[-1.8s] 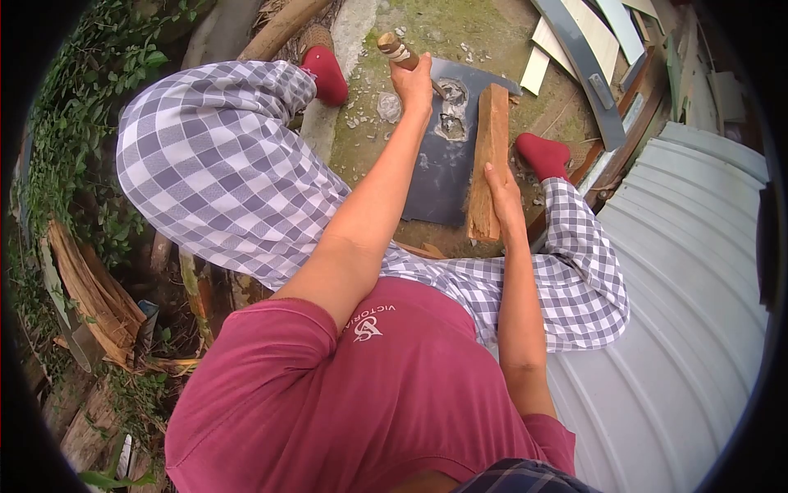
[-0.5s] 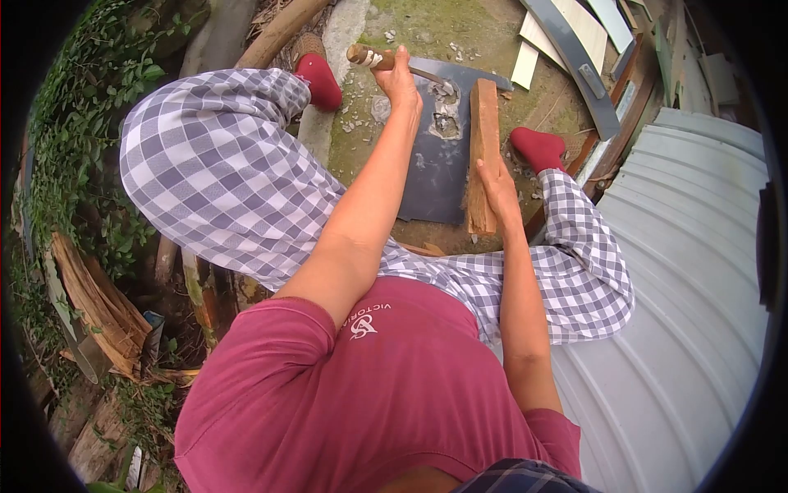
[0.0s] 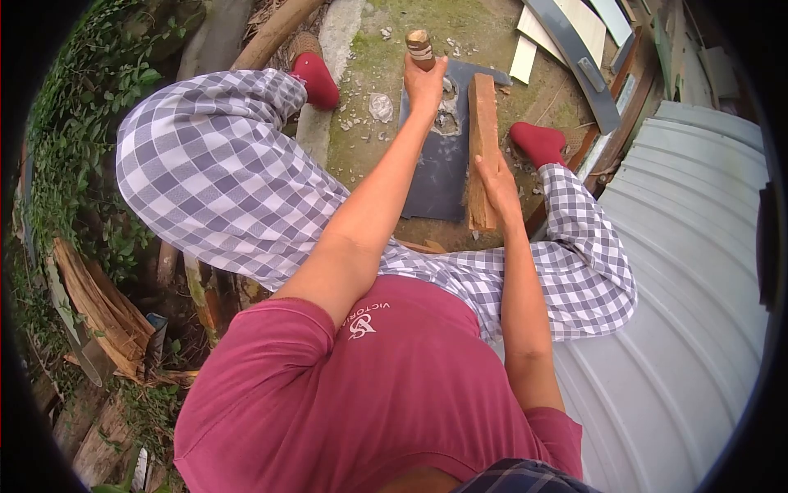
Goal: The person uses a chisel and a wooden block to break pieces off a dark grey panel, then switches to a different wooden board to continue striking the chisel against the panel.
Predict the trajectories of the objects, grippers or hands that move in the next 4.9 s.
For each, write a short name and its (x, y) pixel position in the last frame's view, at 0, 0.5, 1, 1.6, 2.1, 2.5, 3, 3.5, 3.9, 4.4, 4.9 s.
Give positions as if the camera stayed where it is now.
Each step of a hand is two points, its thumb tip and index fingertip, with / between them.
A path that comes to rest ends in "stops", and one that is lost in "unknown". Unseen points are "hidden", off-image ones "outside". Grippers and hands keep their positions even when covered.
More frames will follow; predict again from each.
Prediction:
wooden-handled chisel: (425, 67) (457, 75) (475, 98) (478, 101) (474, 93) (471, 90) (474, 92) (473, 93) (470, 95) (467, 90) (464, 91)
wooden block: (483, 150) (483, 151) (482, 158) (481, 164) (611, 132) (572, 150) (577, 146) (586, 148) (521, 144) (518, 142) (515, 136)
left hand: (445, 58)/(426, 54) (473, 78)/(456, 66) (491, 107)/(485, 84) (489, 106)/(486, 87) (487, 98)/(479, 80) (484, 95)/(479, 74) (486, 97)/(479, 77) (484, 98)/(479, 78) (484, 97)/(479, 79) (481, 92)/(475, 74) (478, 93)/(471, 74)
right hand: (479, 157)/(492, 146) (477, 158)/(492, 146) (476, 160)/(486, 149) (476, 157)/(486, 147) (616, 154)/(597, 139) (576, 174)/(565, 159) (580, 171)/(570, 156) (590, 179)/(574, 157) (531, 165)/(519, 154) (528, 162)/(518, 154) (524, 152)/(515, 150)

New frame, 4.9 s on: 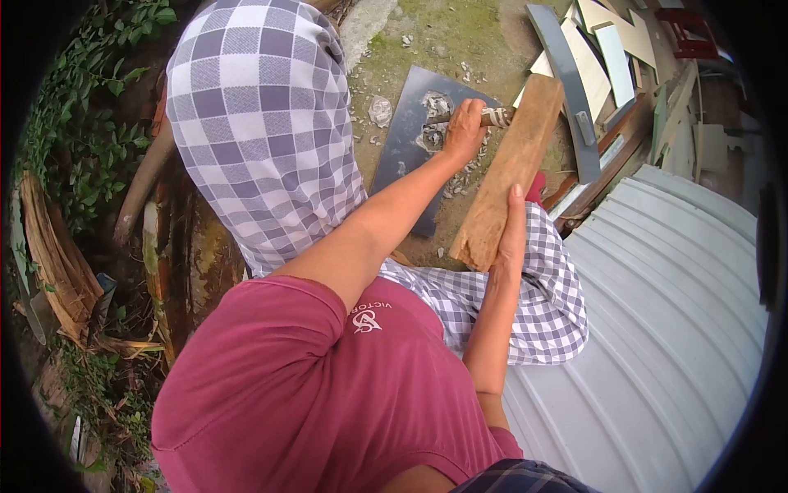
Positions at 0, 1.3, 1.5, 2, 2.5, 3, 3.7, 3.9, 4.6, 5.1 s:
wooden-handled chisel: (470, 118) (462, 112) (462, 113) (457, 110) (374, 74) (421, 73) (459, 106) (451, 110) (437, 82) (436, 79)
wooden block: (511, 173) (529, 177) (633, 202) (524, 170) (511, 185) (509, 186) (617, 178) (500, 157) (547, 167) (567, 133)
left hand: (482, 124)/(483, 105) (471, 118)/(469, 99) (472, 118)/(470, 101) (468, 114)/(464, 96) (386, 63)/(368, 60) (435, 70)/(418, 59) (469, 112)/(467, 90) (466, 114)/(465, 94) (447, 82)/(435, 66) (447, 78)/(433, 64)
right hand: (519, 190)/(506, 184) (543, 189)/(518, 181) (642, 225)/(609, 193) (529, 183)/(513, 172) (521, 194)/(500, 187) (519, 196)/(499, 188) (602, 210)/(577, 181) (513, 168)/(503, 163) (562, 189)/(534, 179) (580, 160)/(549, 148)

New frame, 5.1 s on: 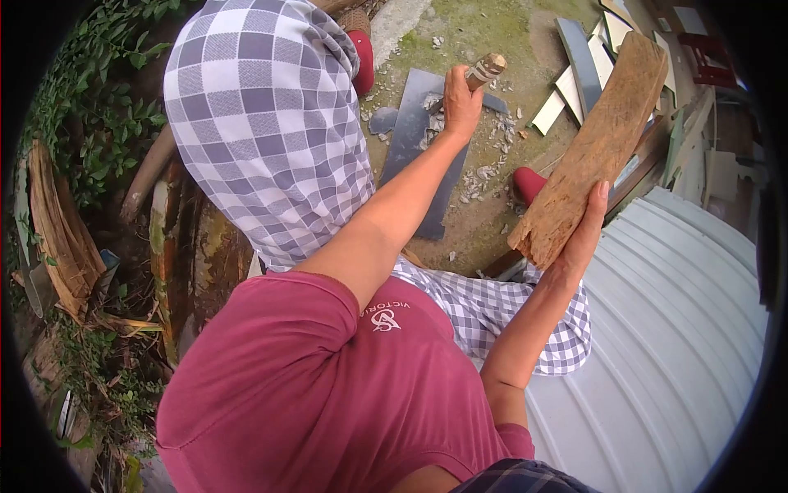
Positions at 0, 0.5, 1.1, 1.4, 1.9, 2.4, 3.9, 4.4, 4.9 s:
wooden block: (595, 154) (550, 115) (517, 135) (514, 131) (570, 134) (584, 147) (589, 159) (552, 176) (548, 180)
right hand: (605, 182)/(575, 166) (561, 137)/(536, 131) (543, 140)/(511, 141) (564, 152)/(528, 146) (599, 159)/(558, 143) (608, 176)/(571, 157) (613, 184)/(566, 161) (575, 188)/(528, 177) (576, 195)/(539, 177)

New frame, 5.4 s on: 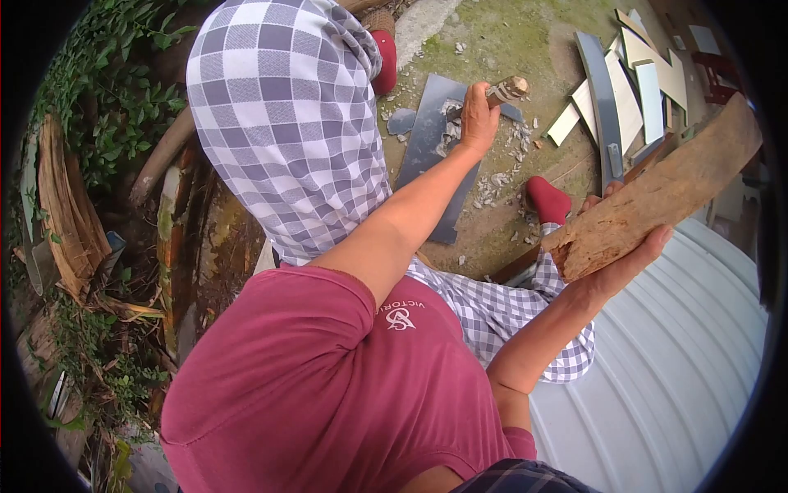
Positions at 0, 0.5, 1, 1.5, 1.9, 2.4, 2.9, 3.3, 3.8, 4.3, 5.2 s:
wooden-handled chisel: (485, 100) (487, 103) (486, 104) (482, 99) (479, 95) (484, 105) (504, 111) (446, 39) (431, 44) (433, 49) (430, 36)
wooden block: (658, 195) (584, 145) (576, 169) (639, 169) (585, 144) (562, 159) (532, 202) (509, 201) (515, 195) stops
dark grey panel: (437, 153) (437, 153) (437, 153) (437, 153) (437, 153) (437, 153) (437, 153) (437, 153) (437, 153) (437, 153) (449, 165)
right hand: (664, 224)/(632, 184) (589, 173)/(561, 158) (586, 190)/(561, 176) (648, 203)/(609, 168) (618, 158)/(567, 151) (586, 167)/(542, 165) (529, 203)/(538, 203) (494, 216)/(518, 212) (440, 124)/(446, 121) (441, 122)/(446, 119) (463, 156)/(484, 160)

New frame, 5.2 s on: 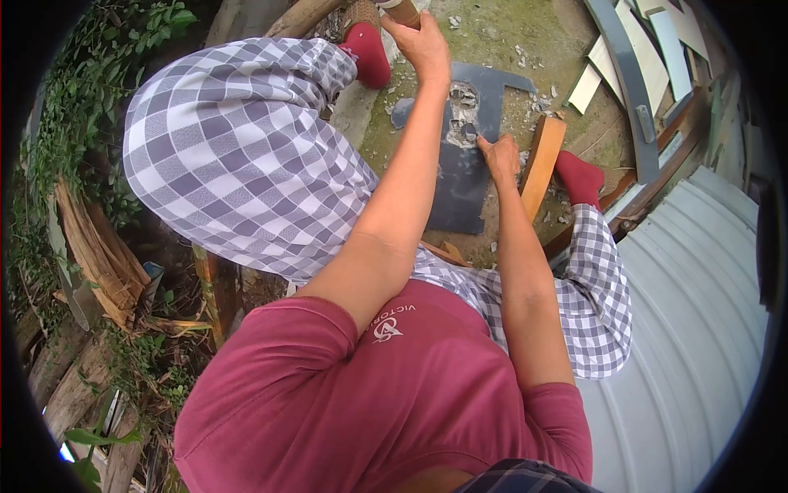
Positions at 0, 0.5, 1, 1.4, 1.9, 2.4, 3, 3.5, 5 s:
wooden-handled chisel: (408, 18) (399, 5) outside outside (514, 63) (558, 99) (554, 95) (556, 98) (549, 92)
wooden block: (538, 174) (538, 174) (538, 174) (538, 174) (538, 179) (539, 175) (538, 178) (562, 173) (746, 192)
dark grey panel: (465, 150) (462, 152) (509, 139) (491, 137) (472, 138) stops
left hand: (425, 13)/(391, 8) outside outside outside (535, 63)/(516, 45) (572, 110)/(565, 87) (565, 105)/(560, 82) (565, 105)/(562, 84) (559, 98)/(552, 78)
right hand: (479, 139)/(504, 139) (473, 127)/(472, 139) (493, 107)/(535, 94) (453, 132)/(472, 106) (524, 171)/(560, 173) (515, 182)/(546, 188) (515, 185)/(548, 188) (561, 163)/(558, 167) unknown

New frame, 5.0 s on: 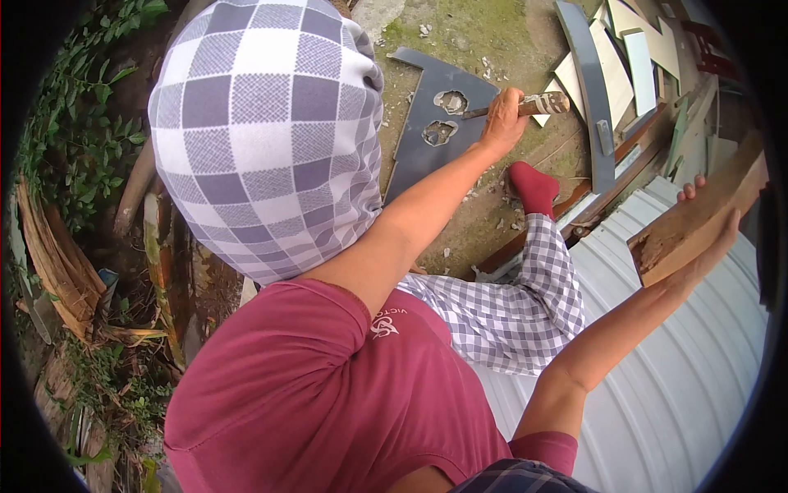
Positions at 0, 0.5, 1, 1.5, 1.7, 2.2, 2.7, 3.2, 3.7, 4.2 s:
wooden-handled chisel: (515, 108) (511, 108) (506, 108) (506, 118) (508, 121) (508, 120) (505, 121) (501, 134) (497, 142) (459, 83)
wooden block: (702, 216) (669, 193) (570, 183) (556, 232) (564, 230) (636, 250) (596, 200) (580, 213) (552, 224) (559, 252)
left hand: (523, 114)/(519, 95) (518, 112)/(515, 94) (514, 113)/(508, 93) (513, 125)/(512, 105) (515, 127)/(514, 107) (517, 125)/(515, 105) (514, 124)/(511, 105) (511, 142)/(510, 124) (505, 148)/(505, 130) (480, 87)/(461, 73)
right hand: (731, 209)/(712, 175) (694, 184)/(668, 167) (587, 168)/(562, 171) (575, 219)/(550, 211) (579, 219)/(559, 210) (664, 248)/(646, 219) (614, 188)/(597, 178) (598, 192)/(575, 188) (564, 201)/(558, 191) (572, 232)/(553, 219)

